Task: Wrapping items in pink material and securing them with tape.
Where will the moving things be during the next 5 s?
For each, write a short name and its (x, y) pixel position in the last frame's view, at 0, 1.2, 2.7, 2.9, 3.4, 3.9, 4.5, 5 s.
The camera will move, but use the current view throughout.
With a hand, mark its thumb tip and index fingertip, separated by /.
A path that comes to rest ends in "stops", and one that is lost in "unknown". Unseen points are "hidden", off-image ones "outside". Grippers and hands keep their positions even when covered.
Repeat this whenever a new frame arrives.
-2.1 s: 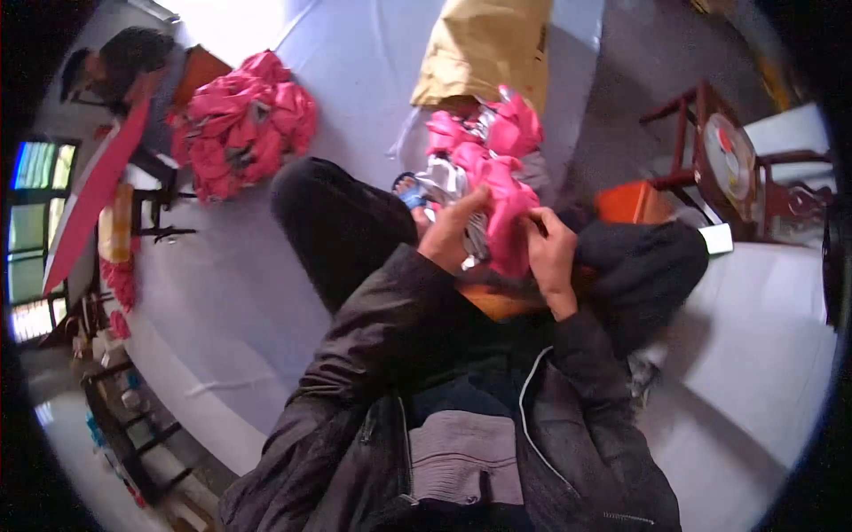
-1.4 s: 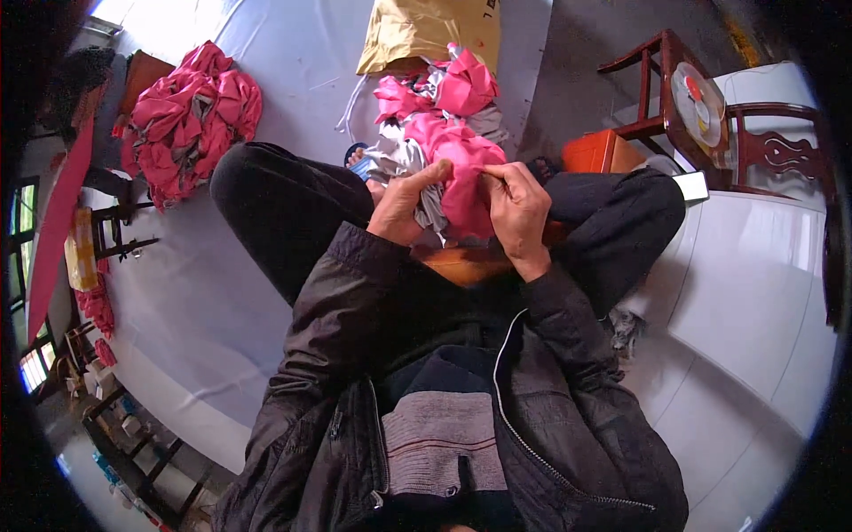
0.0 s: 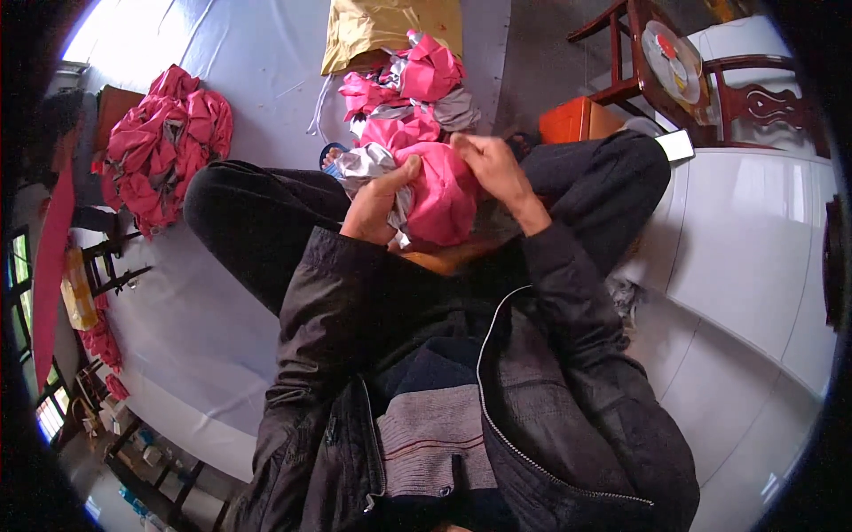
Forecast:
pink and silver fabric: (423, 184) (431, 177) (427, 183) (427, 184) (425, 183) (425, 172) (424, 170) (436, 168)
left hand: (420, 163)/(432, 158) (427, 163)/(434, 160) (424, 168)/(430, 165) (423, 166)/(429, 164) (422, 165)/(428, 163) (433, 169)/(444, 169) (448, 177)/(452, 176) (449, 171)/(442, 168)
right hand: (457, 132)/(454, 147) (463, 124)/(478, 150) (450, 126)/(461, 147) (449, 126)/(463, 148) (439, 140)/(453, 153) (441, 129)/(451, 140) (457, 137)/(472, 158) (464, 130)/(476, 156)

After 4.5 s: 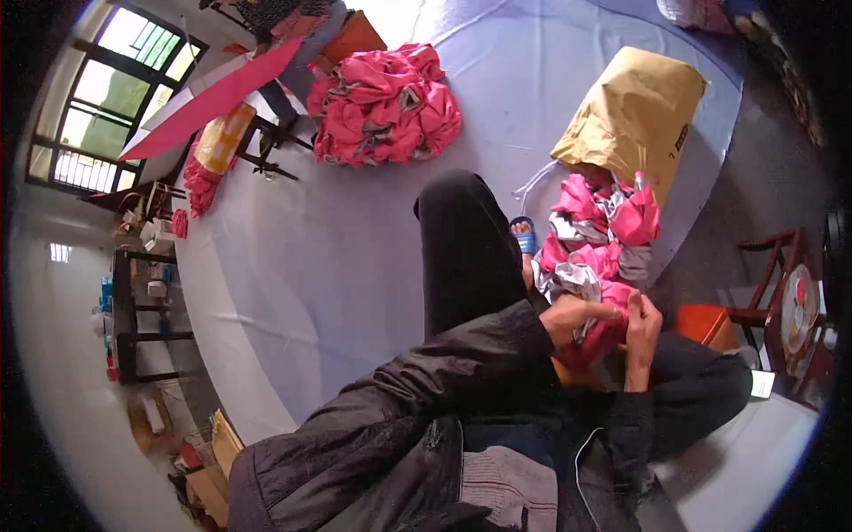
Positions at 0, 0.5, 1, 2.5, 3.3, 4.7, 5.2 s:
left hand: (617, 317)/(617, 317) (612, 310)/(608, 304) (609, 309)/(612, 310) (601, 305)/(607, 306) (602, 305)/(611, 309) (600, 304)/(610, 305) (599, 303)/(607, 302)
right hand: (634, 289)/(632, 311) (643, 288)/(637, 312) (633, 276)/(630, 282) (628, 280)/(619, 292) (636, 285)/(627, 292) stops

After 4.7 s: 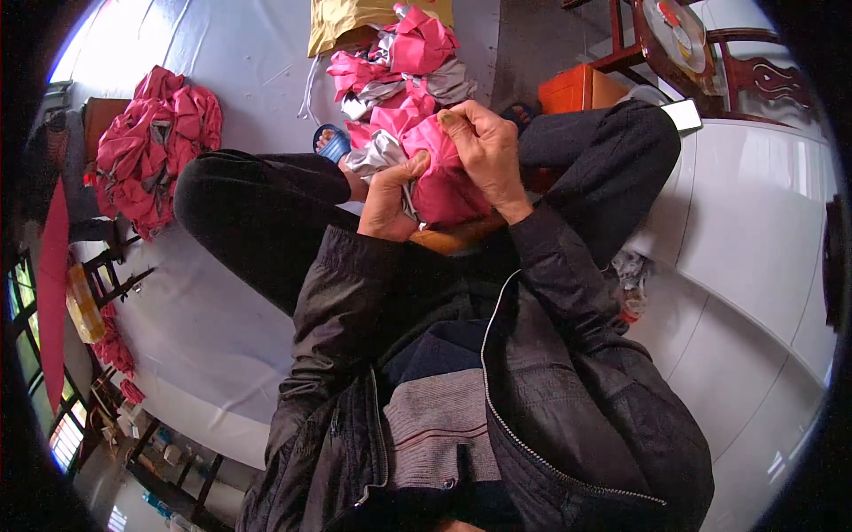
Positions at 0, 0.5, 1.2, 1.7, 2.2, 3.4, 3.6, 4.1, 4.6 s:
pink and silver fabric: (426, 157) (426, 155) (421, 152) (419, 146) (423, 146) (417, 144) (416, 141) (420, 145) (434, 153)
left hand: (419, 157)/(432, 149) (419, 155)/(429, 148) (420, 148)/(430, 145) (416, 148)/(423, 147) (412, 148)/(420, 143) (411, 148)/(421, 144) (407, 150)/(418, 148) (412, 149)/(417, 146) (404, 149)/(416, 144)
right hand: (442, 114)/(447, 120) (440, 113)/(449, 121) (456, 127)/(468, 115) (449, 163)/(455, 154) (448, 164)/(453, 162) (449, 164)/(452, 149) (441, 167)/(456, 164) (446, 176)/(449, 175) (671, 176)/(668, 167)

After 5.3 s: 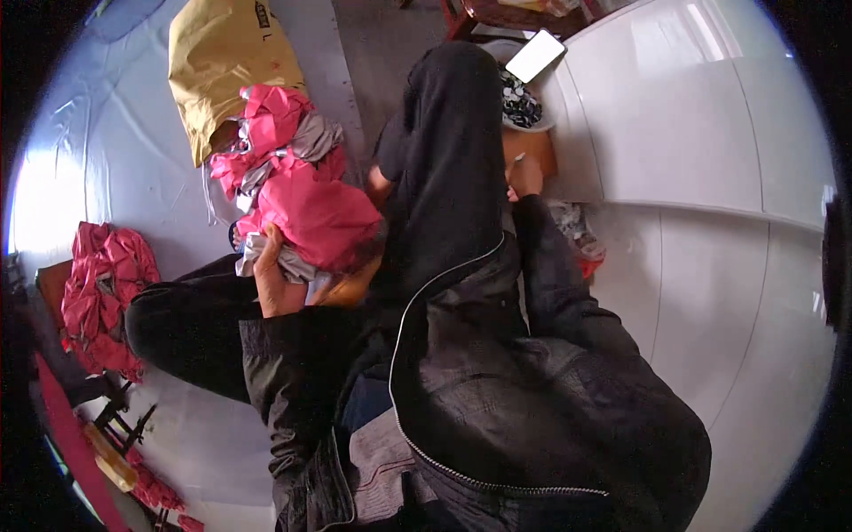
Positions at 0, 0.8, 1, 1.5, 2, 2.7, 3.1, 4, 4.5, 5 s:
pink and silver fabric: (309, 223) (276, 231) (278, 232) (279, 230) (281, 227) (281, 229) (284, 228) (287, 224) (279, 226) (287, 229)
blue thread snips: (515, 165) (546, 119) (394, 133) (303, 212) (315, 220) (322, 232) (325, 230) hidden hidden (330, 217)
left hand: (265, 233)/(276, 216) (261, 237)/(266, 230) (263, 236)/(270, 228) (268, 235)/(276, 226) (276, 235)/(283, 223) (276, 235)/(281, 228) (276, 232)/(284, 227) (304, 231)/(300, 238) (297, 228)/(295, 239) (279, 232)/(285, 230)
right hand: (500, 162)/(510, 160) (540, 119)/(537, 100) (403, 137)/(379, 140) (312, 210)/(302, 219) (315, 230)/(319, 215) (317, 241)/(315, 222) (318, 239)/(320, 223) (324, 230)/(328, 228) (325, 226)/(326, 222) (328, 219)/(327, 202)

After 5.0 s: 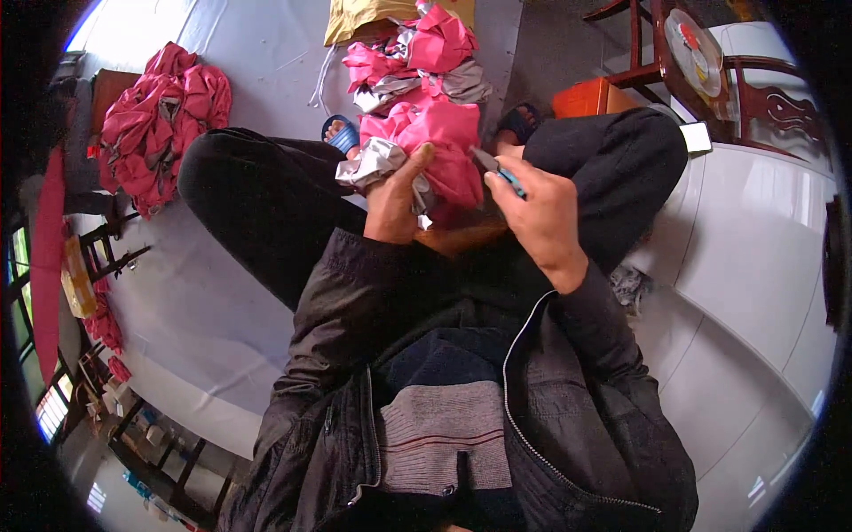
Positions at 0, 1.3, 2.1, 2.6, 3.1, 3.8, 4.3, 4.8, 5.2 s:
pink and silver fabric: (429, 152) (423, 159) (426, 161) (441, 166) (442, 165) (432, 166) (438, 174) stops
blue thread snips: (499, 173) hidden hidden hidden hidden hidden hidden (635, 212) (635, 212)
left hand: (420, 150)/(424, 151) (428, 144)/(443, 144) (425, 151)/(436, 150) (445, 165)/(452, 159) (445, 166)/(451, 157) (435, 165)/(447, 158) (407, 163)/(426, 158) (403, 159)/(419, 153) (413, 158)/(429, 156)
right hand: (497, 174)/(505, 157) (661, 232)/(662, 226) (451, 139)/(452, 140) (475, 126)/(479, 144) (486, 125)/(487, 149) (469, 133)/(474, 156) (681, 145)/(678, 140) (637, 154)/(638, 153) (630, 159)/(632, 159)

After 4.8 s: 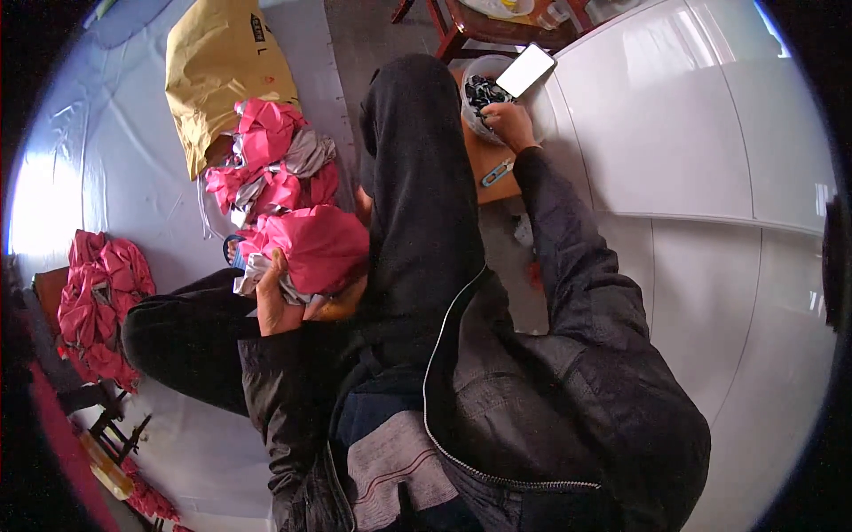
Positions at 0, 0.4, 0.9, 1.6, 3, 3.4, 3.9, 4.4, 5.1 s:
pink and silver fabric: (306, 250) (309, 247) (308, 248) (307, 251) (280, 245) (283, 246) (286, 246) (287, 245) (292, 253)
left hand: (271, 257)/(282, 244) (280, 251)/(294, 240) (278, 250)/(295, 238) (280, 252)/(292, 241) (274, 250)/(284, 242) (280, 253)/(288, 244) (282, 251)/(292, 244) (297, 251)/(280, 240) (305, 256)/(294, 247)
right hand: (485, 115)/(486, 114) (484, 123)/(487, 122) (491, 116)/(499, 117) (520, 110)/(523, 109) (303, 252)/(307, 241) (301, 257)/(305, 244) (302, 257)/(310, 245) (308, 246)/(314, 229) (310, 241)/(318, 226)

